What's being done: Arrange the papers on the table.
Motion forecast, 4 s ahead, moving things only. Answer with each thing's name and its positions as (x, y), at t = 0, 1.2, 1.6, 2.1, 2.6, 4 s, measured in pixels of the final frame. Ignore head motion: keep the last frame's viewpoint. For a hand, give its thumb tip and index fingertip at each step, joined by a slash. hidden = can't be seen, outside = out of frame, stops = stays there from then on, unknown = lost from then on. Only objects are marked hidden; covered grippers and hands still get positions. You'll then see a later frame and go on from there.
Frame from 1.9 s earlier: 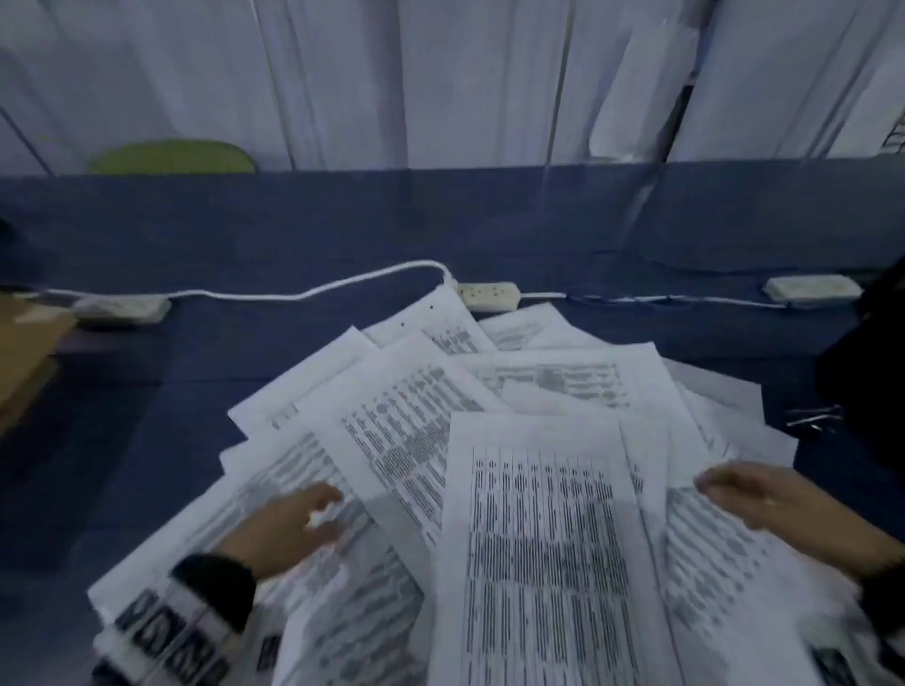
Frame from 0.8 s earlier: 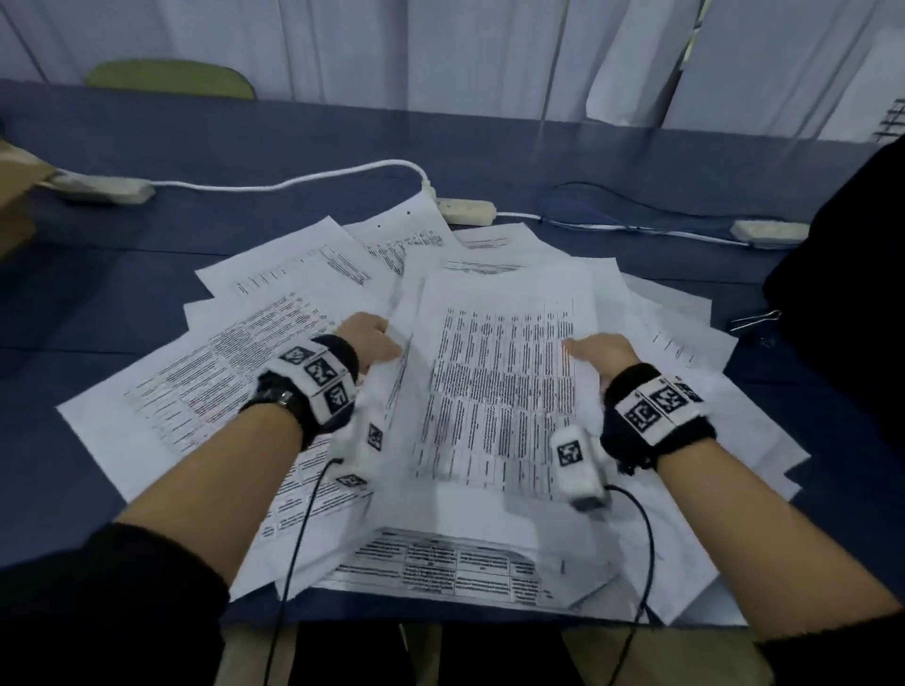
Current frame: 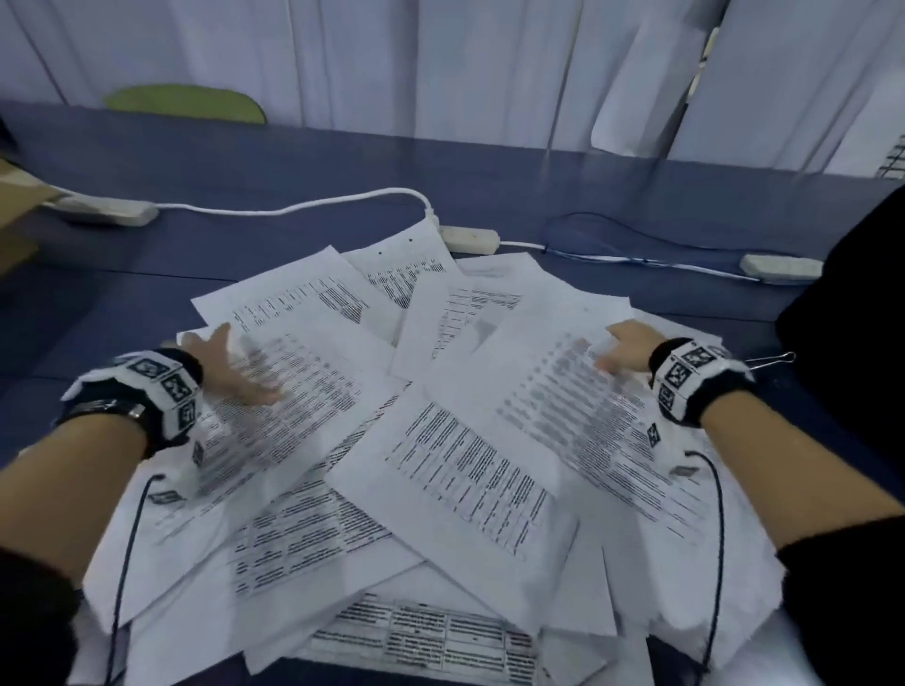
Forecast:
pile of printed white papers: (460, 446) (460, 455) (483, 447) (509, 447) (518, 469) (518, 432)
left hand: (283, 404)/(220, 326) (271, 379)/(247, 358) (413, 427)/(389, 393) (333, 401)/(305, 379) (437, 409)/(416, 403) (332, 401)/(327, 372)
right hand: (591, 358)/(611, 323) (566, 373)/(579, 368) (576, 338)/(584, 338) (669, 381)/(661, 364) (609, 400)/(617, 399) (664, 367)/(680, 369)

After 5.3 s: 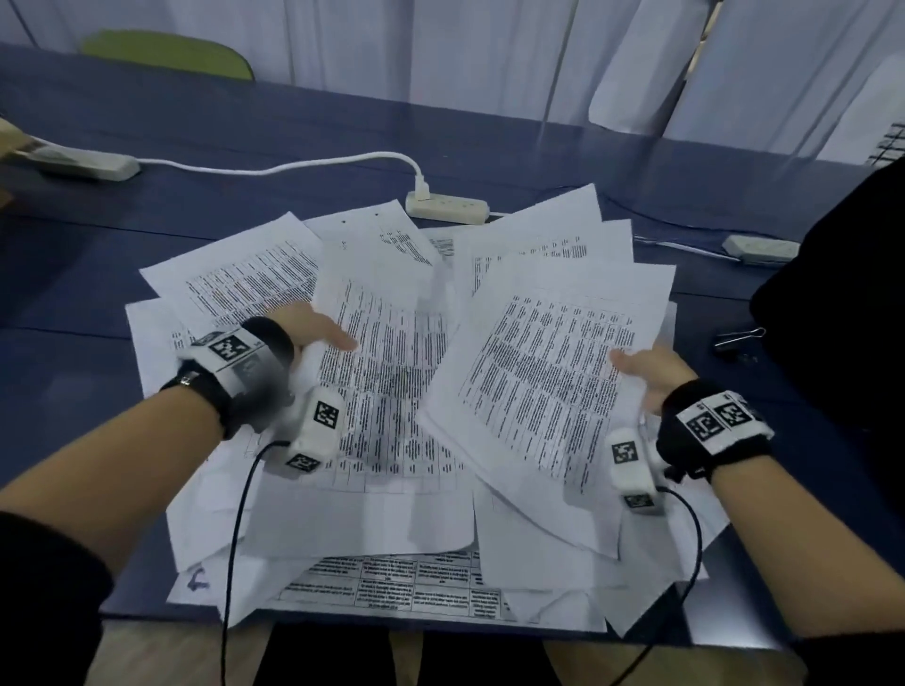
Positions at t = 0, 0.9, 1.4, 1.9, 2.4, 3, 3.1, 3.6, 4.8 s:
pile of printed white papers: (488, 396) (493, 367) (484, 356) (489, 333) (506, 395) (499, 393) (505, 391) (480, 392) (474, 378)
left hand: (360, 346)/(323, 336) (360, 300)/(345, 303) (422, 318)/(408, 308) (446, 322)/(431, 301) (327, 351)/(296, 319) (296, 349)/(231, 288) (278, 340)/(237, 306) (252, 326)/(217, 308) (318, 342)/(297, 341)
right hand: (605, 352)/(625, 356) (596, 324)/(591, 313) (571, 325)/(589, 327) (539, 321)/(599, 299) (599, 359)/(623, 356) (616, 348)/(621, 343) (630, 349)/(631, 341) (582, 336)/(588, 333) (568, 340)/(585, 343)

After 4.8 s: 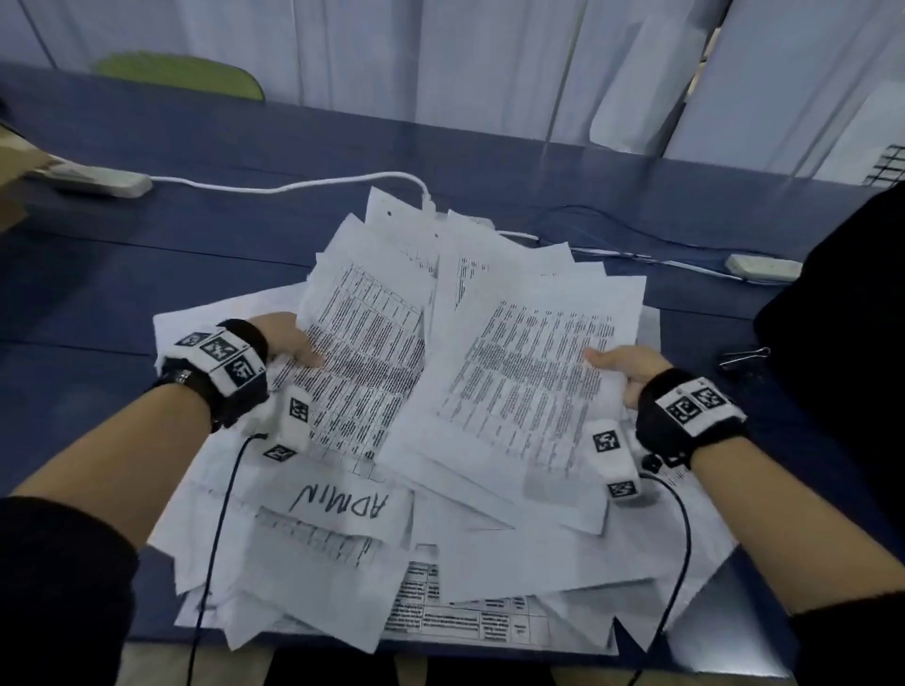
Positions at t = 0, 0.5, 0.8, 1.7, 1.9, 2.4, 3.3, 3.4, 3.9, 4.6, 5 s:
pile of printed white papers: (481, 396) (486, 394) (490, 371) (507, 397) (528, 414) (530, 411) (520, 402) (519, 401) (503, 394) (491, 401) (504, 422)
left hand: (327, 359)/(305, 358) (370, 353)/(354, 342) (369, 324)/(381, 337) (368, 362)/(368, 359) (351, 350)/(330, 356) (342, 337)/(322, 343) (300, 258)/(242, 247) (306, 269)/(252, 260) (349, 303)/(325, 291) (346, 287)/(342, 285) (434, 392)/(425, 376)
right hand: (574, 359)/(590, 361) (547, 354)/(557, 362) (563, 340)/(560, 350) (578, 358)/(604, 347) (649, 382)/(669, 371) (626, 378)/(660, 372) (612, 381)/(630, 386) (625, 377)/(616, 370) (578, 367)/(583, 354) (603, 388)/(615, 386) (573, 381)/(595, 382)

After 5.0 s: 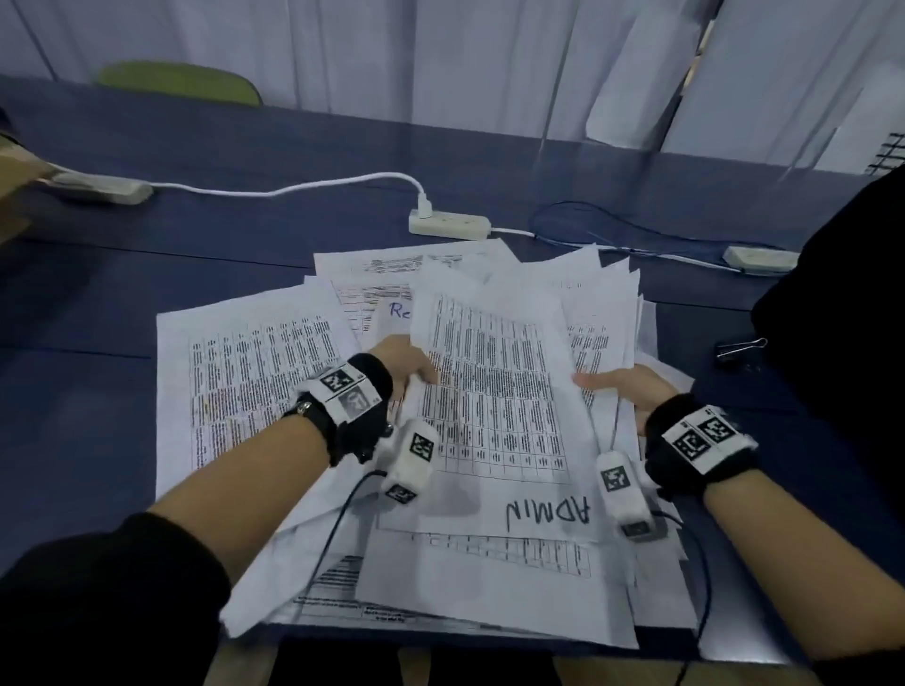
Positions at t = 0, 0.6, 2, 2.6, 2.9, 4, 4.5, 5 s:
pile of printed white papers: (502, 417) (528, 411) (521, 420) (522, 405) (526, 395) (518, 420) (520, 412) (530, 398)
left hand: (431, 389)/(423, 374) (352, 340)/(319, 308) (421, 384)/(399, 381) (297, 355)/(287, 319) (367, 361)/(354, 337) (404, 452)/(390, 372) (355, 345)/(335, 289) (378, 360)/(375, 332)
right hand: (570, 375)/(594, 377) (641, 381)/(642, 375) (600, 375)/(607, 371) (670, 377)/(670, 373) (682, 357)/(687, 355) (640, 376)/(667, 364) (646, 376)/(660, 365) (650, 375)/(657, 363)

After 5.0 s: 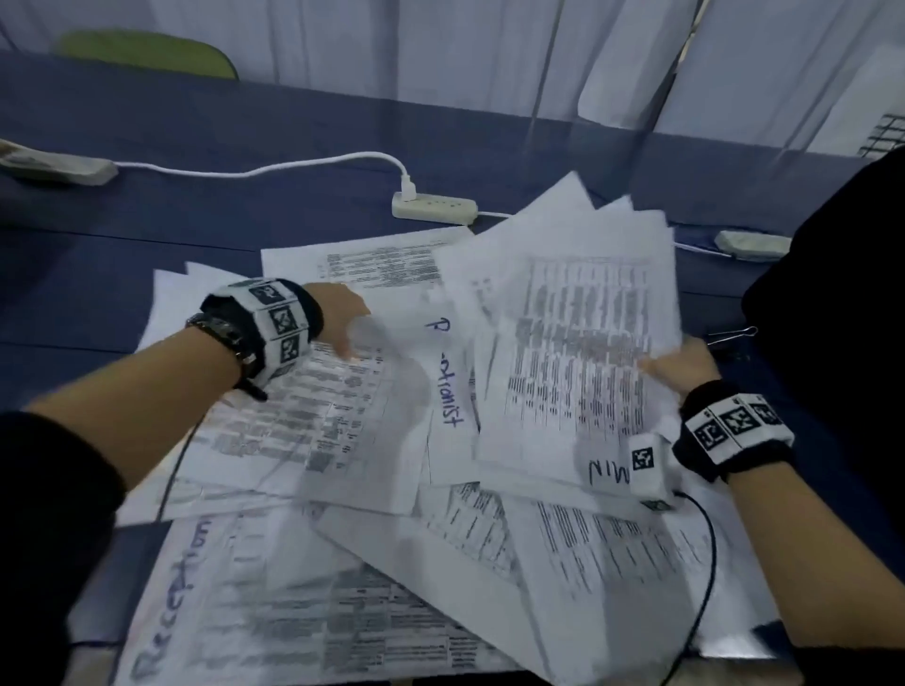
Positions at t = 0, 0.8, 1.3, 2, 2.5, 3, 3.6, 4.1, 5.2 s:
pile of printed white papers: (516, 389) (508, 403) (489, 378) (484, 359) (470, 379) (447, 407) (452, 439) (489, 432) (528, 407)
left hand: (358, 351)/(355, 321) (365, 326)/(355, 283) (215, 70)/(206, 86) (352, 170)/(346, 172) (419, 214)/(416, 229) (351, 313)/(345, 309) (421, 342)/(380, 363) (383, 340)/(386, 329) (426, 342)/(418, 341)
right hand: (639, 365)/(646, 352) (652, 365)/(649, 349) (615, 362)/(614, 346) (582, 344)/(581, 347) (552, 422)/(541, 389) (582, 411)/(563, 386) (562, 412)/(532, 396) (570, 376)/(577, 366) (610, 352)/(610, 369)

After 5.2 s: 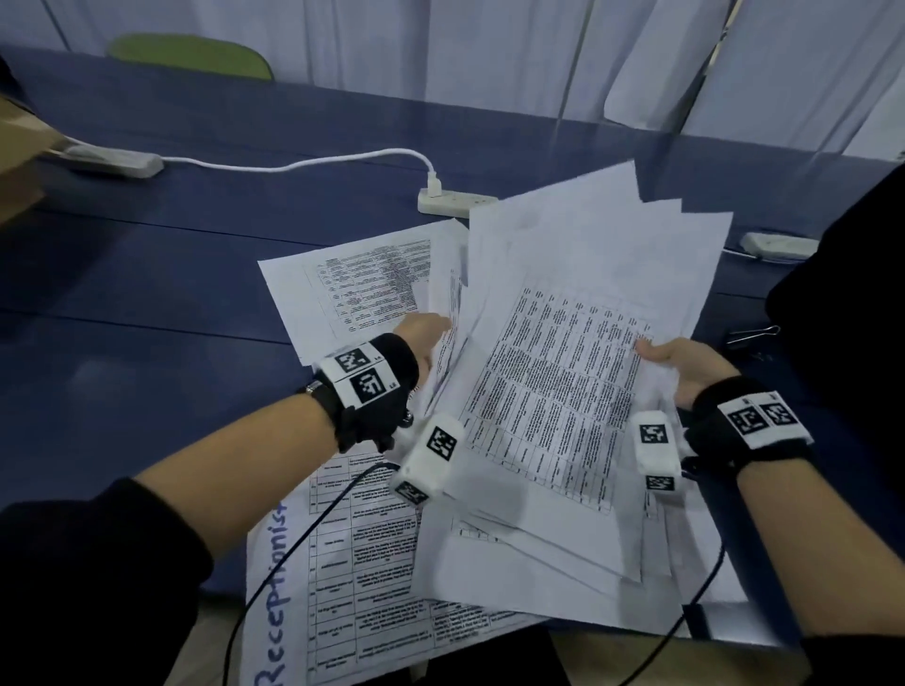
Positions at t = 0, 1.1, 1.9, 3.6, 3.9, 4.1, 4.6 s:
pile of printed white papers: (544, 396) (557, 398) (563, 395) (545, 375) (537, 376) (524, 365) (494, 361)
left hand: (447, 329)/(439, 330) (440, 413)/(446, 357) (313, 285)/(291, 272) (358, 287)/(305, 264) (376, 310)/(360, 303) (369, 296)/(361, 285) (363, 300)/(357, 282)
right hand: (627, 345)/(627, 363) (654, 340)/(670, 355) (676, 339)/(699, 359) (619, 345)/(656, 354) (615, 346)/(665, 342) (626, 343)/(657, 349) (592, 332)/(614, 331)

